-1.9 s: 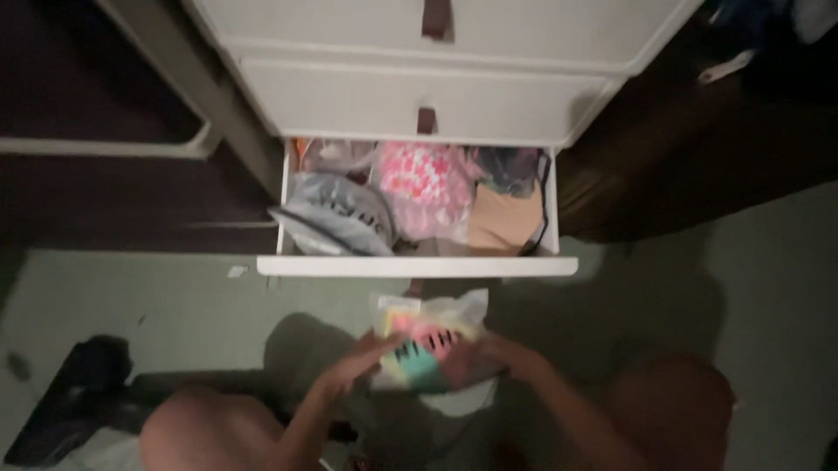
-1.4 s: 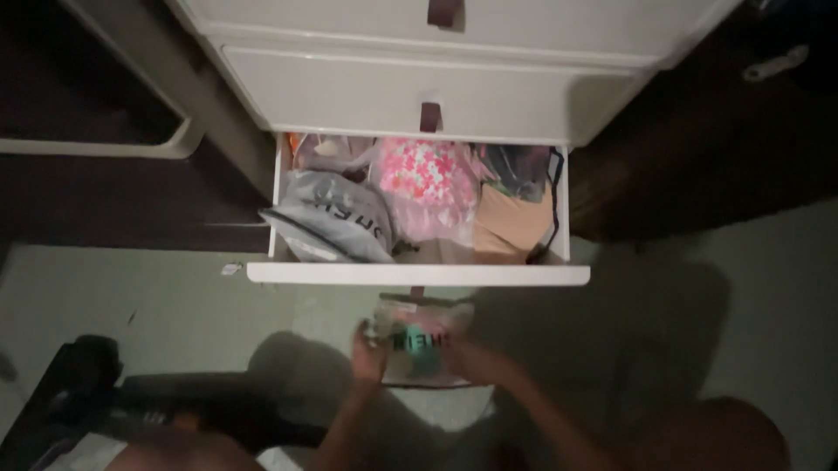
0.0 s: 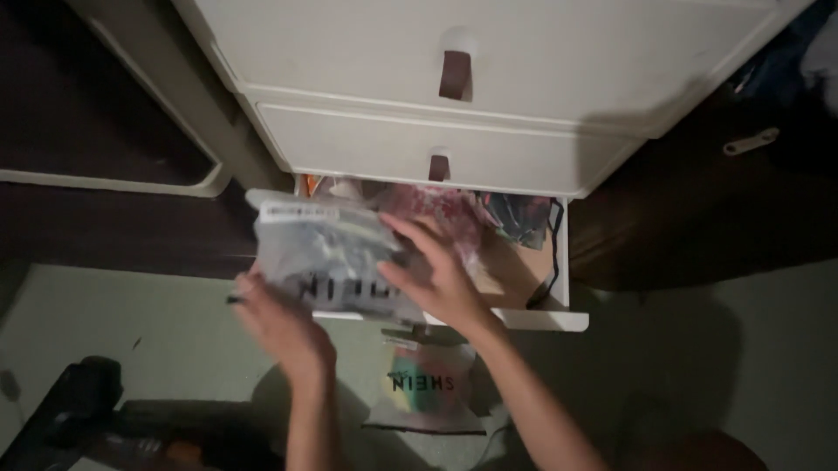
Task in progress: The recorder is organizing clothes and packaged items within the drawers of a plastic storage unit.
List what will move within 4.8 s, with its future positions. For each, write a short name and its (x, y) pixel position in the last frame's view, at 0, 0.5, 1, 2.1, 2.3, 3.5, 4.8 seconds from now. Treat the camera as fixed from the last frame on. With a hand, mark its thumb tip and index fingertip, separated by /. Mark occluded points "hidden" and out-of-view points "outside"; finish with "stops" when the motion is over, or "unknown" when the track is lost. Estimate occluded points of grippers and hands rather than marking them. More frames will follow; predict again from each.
SHEIN bag with gray garment: (334, 258) (433, 401) (444, 354) (439, 328) stops
frosted bag with pink floral garment: (439, 213) (439, 213) (439, 213) (459, 227) (447, 268) (442, 392) (421, 410)
frosted bag with orange patterned garment: (334, 186) (334, 186) (334, 186) (334, 186) (334, 186) (334, 186) (375, 205)
left hand: (240, 286)/(260, 264) (358, 404)/(382, 391) (384, 375)/(352, 367) (424, 203)/(421, 213) (402, 249)/(403, 248) (421, 350)/(403, 334) (399, 251)/(411, 231)
right hand: (380, 275)/(389, 211) (476, 375)/(473, 363) (466, 392)/(461, 355) (500, 214)/(485, 215) (506, 252)/(485, 250) (492, 317)/(467, 301) (386, 176)/(416, 155)

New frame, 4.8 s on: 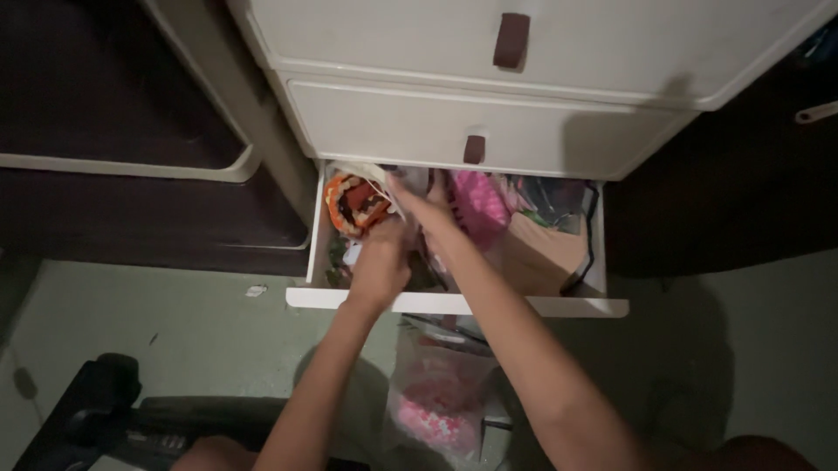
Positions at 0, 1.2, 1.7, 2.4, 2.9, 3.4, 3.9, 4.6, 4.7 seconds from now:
frosted bag with orange patterned garment: (373, 203) (412, 245) (407, 256) (392, 270) (342, 279) (343, 289) (361, 323) outside (520, 468)
left hand: (399, 254)/(411, 234) (347, 227)/(346, 211) (342, 204)/(341, 197) (351, 199)/(350, 186) (334, 178)/(333, 175) (339, 162)/(341, 167) (352, 231)/(325, 105) (449, 417)/(473, 385) (461, 421)/(482, 398)
right hand: (388, 180)/(419, 161) (499, 203)/(487, 188) (470, 227)/(468, 206) (407, 238)/(406, 224) (380, 277)/(382, 229) (390, 278)/(380, 249) (448, 207)/(426, 191) (532, 354)/(516, 330) (559, 370)/(546, 343)

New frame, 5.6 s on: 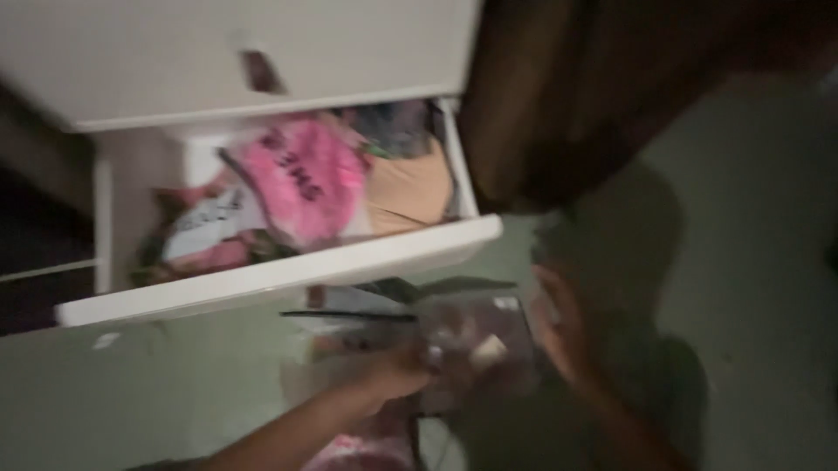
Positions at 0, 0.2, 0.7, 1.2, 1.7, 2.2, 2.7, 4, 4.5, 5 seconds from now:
frosted bag with orange patterned garment: (477, 348) (445, 365) (445, 365) (445, 365) (445, 365) hidden hidden hidden hidden hidden
SHEIN bag with hot pink garment: (301, 181) (301, 181) (317, 179) (290, 177) (275, 282) (393, 373) (507, 390) (381, 412) stops
pink tropical BEACQS mailer: (209, 229) (209, 229) (209, 229) (209, 229) (209, 229) (209, 229) (209, 229) (210, 223) (163, 236) (240, 276)
left hand: (431, 375)/(443, 355) (400, 296)/(414, 294) (311, 192)/(296, 202) (253, 161)/(270, 174) (252, 261)/(248, 236) (324, 291)/(337, 270) (487, 340)/(494, 322) (185, 224)/(182, 230) (122, 208)/(123, 184) (156, 238)/(187, 255)
right hand: (534, 302)/(535, 276) (471, 247)/(461, 231) (333, 193)/(332, 161) (341, 150)/(340, 150) (371, 260)/(347, 229) (463, 324)/(421, 341) (528, 411)/(506, 393) (247, 215)/(273, 205) (296, 205)/(291, 171) (415, 226)/(403, 227)

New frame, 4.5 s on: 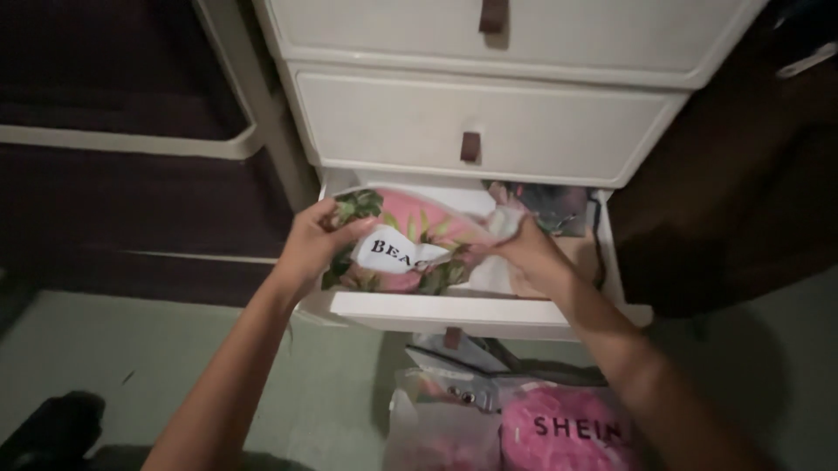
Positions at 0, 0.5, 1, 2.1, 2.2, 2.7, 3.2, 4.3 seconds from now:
pink tropical BEACQS mailer: (403, 249) (491, 282) (572, 440) (598, 454) stops
SHEIN bag with light blue garment: hidden hidden (397, 255) (415, 270) (415, 266) (438, 255) (480, 234) (587, 366)
left hand: (368, 225)/(369, 208) (397, 249)/(408, 268) (495, 400)/(482, 423) (386, 258)/(371, 273) (390, 258)/(379, 274) (406, 260)/(382, 231) (424, 242)/(407, 213) (484, 379)/(491, 362)
right hand: (474, 248)/(473, 220) (595, 280)/(577, 281) (670, 433)/(662, 429) (438, 285)/(438, 288) (442, 285)/(441, 282) (477, 247)/(474, 235) (512, 172)/(506, 156) (591, 263)/(583, 252)

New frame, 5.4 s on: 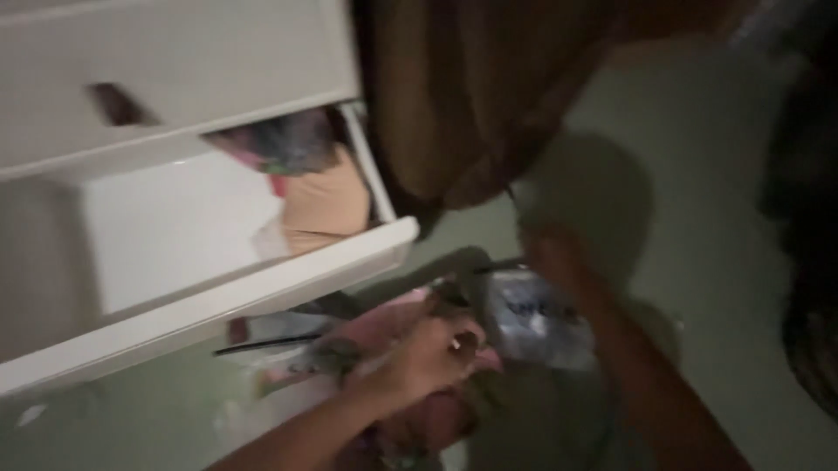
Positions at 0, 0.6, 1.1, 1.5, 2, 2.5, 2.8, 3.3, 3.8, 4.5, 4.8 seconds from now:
clear bag with black and pink garment: (281, 143) (305, 141) (301, 147) (277, 171) (261, 190) (218, 257) (230, 267) (237, 243) (329, 239) (502, 237) (553, 303)
left hand: (471, 340)/(475, 338) (307, 132)/(317, 151) (291, 149)/(288, 144) (261, 185)/(266, 179) (248, 210)/(251, 198) (211, 291)/(216, 253) (218, 299)/(220, 258) (220, 298)/(213, 248) (282, 243)/(293, 230) (398, 271)/(421, 295) (498, 285)/(495, 274)
right hand: (530, 250)/(534, 249) (342, 148)/(346, 129) (368, 129)/(368, 125) (361, 126)/(361, 121) (329, 152)/(335, 138) (314, 154)/(326, 148) (303, 193)/(297, 196) (341, 154)/(342, 146) (395, 152)/(396, 139) (533, 147)/(530, 148) (577, 249)/(574, 240)

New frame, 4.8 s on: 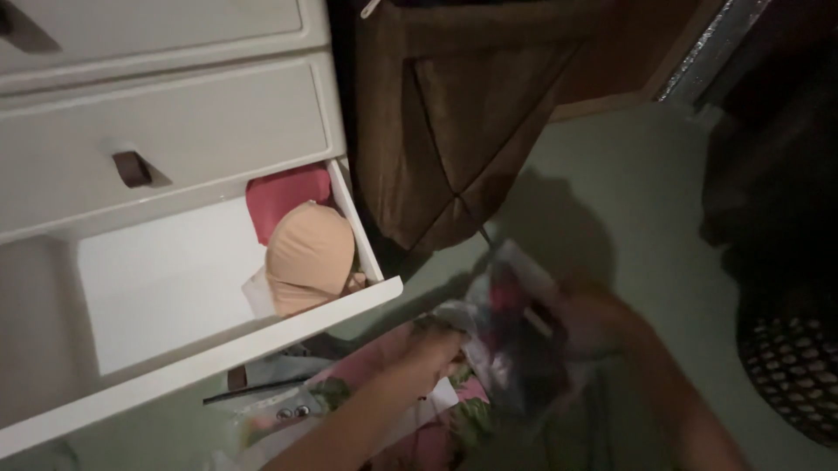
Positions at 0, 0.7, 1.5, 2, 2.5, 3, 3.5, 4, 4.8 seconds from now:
clear bag with black and pink garment: (521, 343) (481, 350) (481, 350) (481, 350) hidden hidden hidden hidden hidden
beige bra: (310, 258) (324, 253) (356, 223) (312, 237) (347, 226) (277, 226) (254, 258) (263, 251) (294, 234)
dark pink bra: (284, 196) (284, 196) (306, 213) (276, 229) (333, 215) (332, 212) (331, 208) (349, 224) (329, 236)
left hand: (472, 328)/(471, 318) (304, 268)/(291, 271) (324, 207)/(290, 212) (291, 226)/(306, 240) (346, 216)/(359, 237) (261, 222)/(303, 244) (243, 239)/(284, 228) (227, 238)/(262, 227) (291, 216)/(279, 219)
right hand: (543, 291)/(541, 282) (345, 234)/(340, 201) (385, 193)/(393, 176) (356, 211)/(361, 191) (397, 188)/(417, 165) (347, 241)/(354, 239) (339, 285)/(317, 255) (349, 218)/(366, 212) (338, 279)/(369, 236)

